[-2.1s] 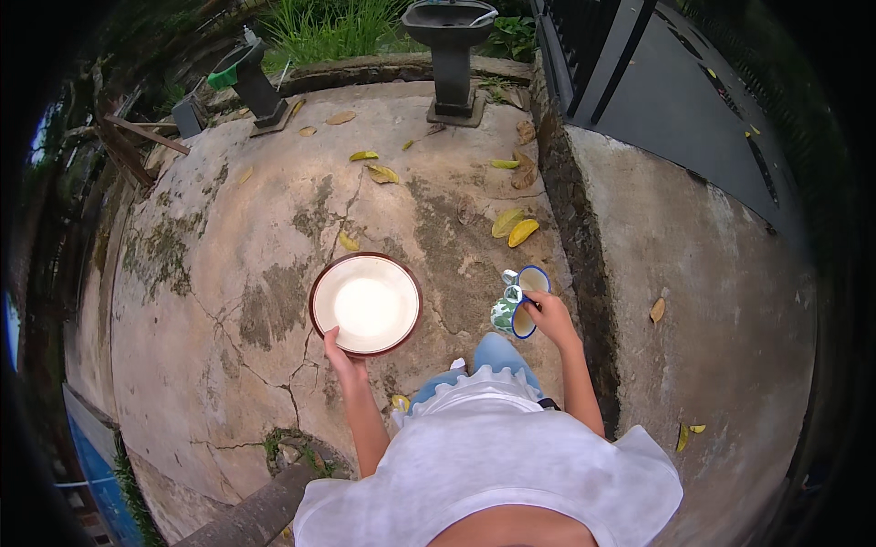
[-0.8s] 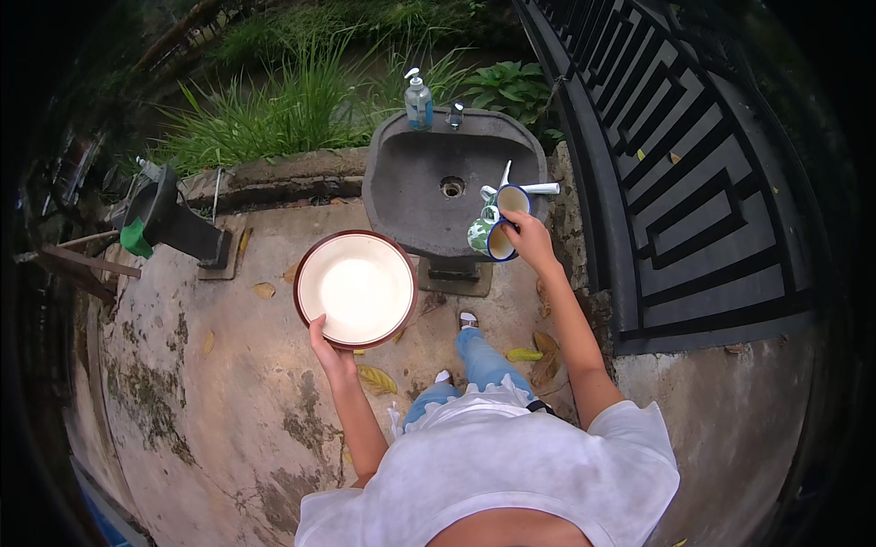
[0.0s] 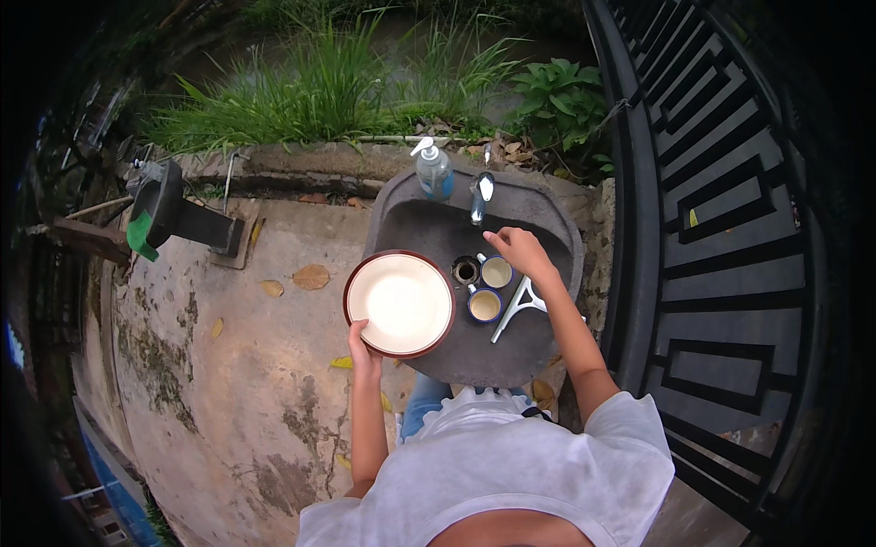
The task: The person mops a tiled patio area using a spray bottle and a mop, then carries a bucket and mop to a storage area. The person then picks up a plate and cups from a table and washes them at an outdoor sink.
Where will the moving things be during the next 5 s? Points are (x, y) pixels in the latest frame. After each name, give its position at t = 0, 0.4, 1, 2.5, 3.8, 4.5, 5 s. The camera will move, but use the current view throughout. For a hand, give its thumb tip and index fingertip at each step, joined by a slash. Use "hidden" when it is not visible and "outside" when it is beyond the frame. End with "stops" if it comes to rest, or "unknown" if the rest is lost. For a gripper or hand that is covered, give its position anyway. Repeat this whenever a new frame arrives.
cream plate with brown rim: (400, 304) (436, 270) (453, 265) (474, 259) (447, 258) (446, 257) (465, 257)
left hand: (366, 317)/(374, 306) (400, 276)/(410, 272) (420, 261)/(431, 260) (473, 274)/(471, 244) (415, 257)/(419, 252) (415, 258)/(415, 252) (487, 281)/(484, 253)
right hand: (493, 240)/(501, 247) (501, 169)/(485, 181) (473, 240)/(483, 232) (513, 254)/(509, 253) (483, 245)/(480, 239) (485, 245)/(482, 240) (514, 252)/(506, 254)

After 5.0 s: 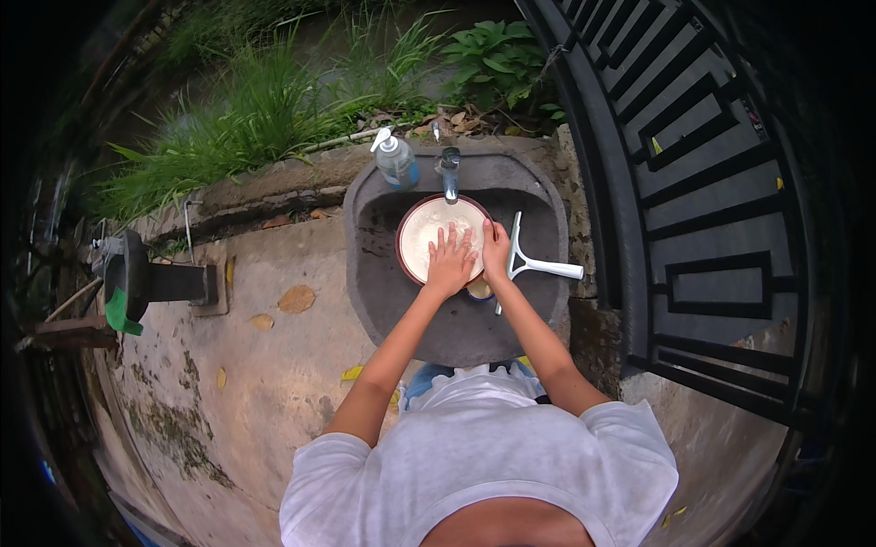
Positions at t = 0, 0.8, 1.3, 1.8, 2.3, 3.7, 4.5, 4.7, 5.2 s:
cream plate with brown rim: (443, 241) (444, 250) (432, 253) (429, 254) (430, 254) (426, 256) (378, 291) stops
green patterned mug with blue rim: hidden hidden hidden (474, 230) (474, 230) (474, 230) (440, 233) (442, 228) (492, 275)
left hand: (472, 257)/(462, 231) (407, 246)/(414, 247) (397, 260)/(404, 259) (398, 268)/(406, 262) (400, 265)/(410, 261) (391, 252)/(388, 244) (347, 306)/(358, 299) stops
right hand: (491, 221)/(483, 225) (468, 228)/(467, 223) (456, 225)/(452, 221) (438, 234)/(453, 205) (450, 237)/(452, 214) (446, 240)/(445, 240) (432, 208)/(450, 211) (438, 197)/(446, 206) (486, 243)/(488, 225)

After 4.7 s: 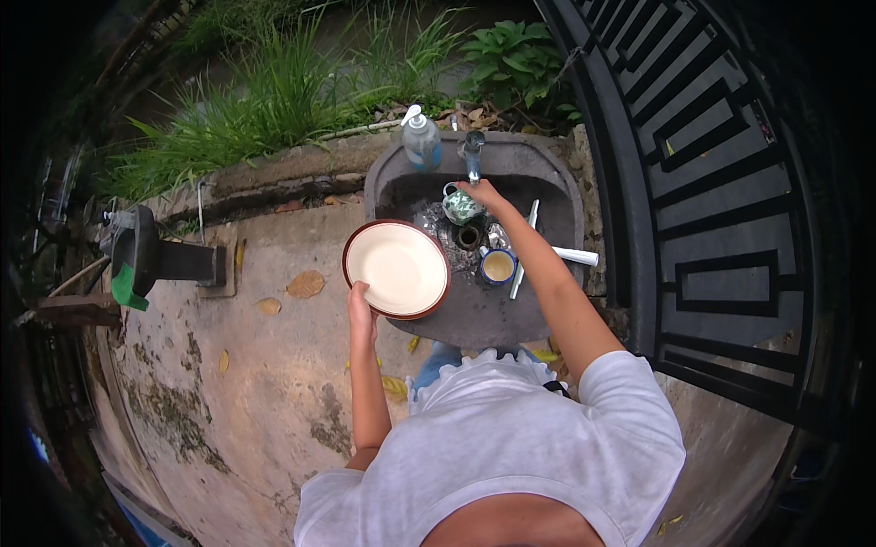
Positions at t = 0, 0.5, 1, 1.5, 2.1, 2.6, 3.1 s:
green patterned mug with blue rim: (461, 205) (514, 242) (501, 226) stops
green patterned mug with blue rim: (497, 267) (497, 267) (487, 274) (471, 237) (462, 202) (457, 197) (460, 248)
right hand: (454, 184)/(462, 194) (501, 228)/(503, 211) (494, 290)/(498, 263) (482, 251)/(485, 240) (453, 197)/(460, 192) (456, 177)/(454, 185) (454, 235)/(464, 239)

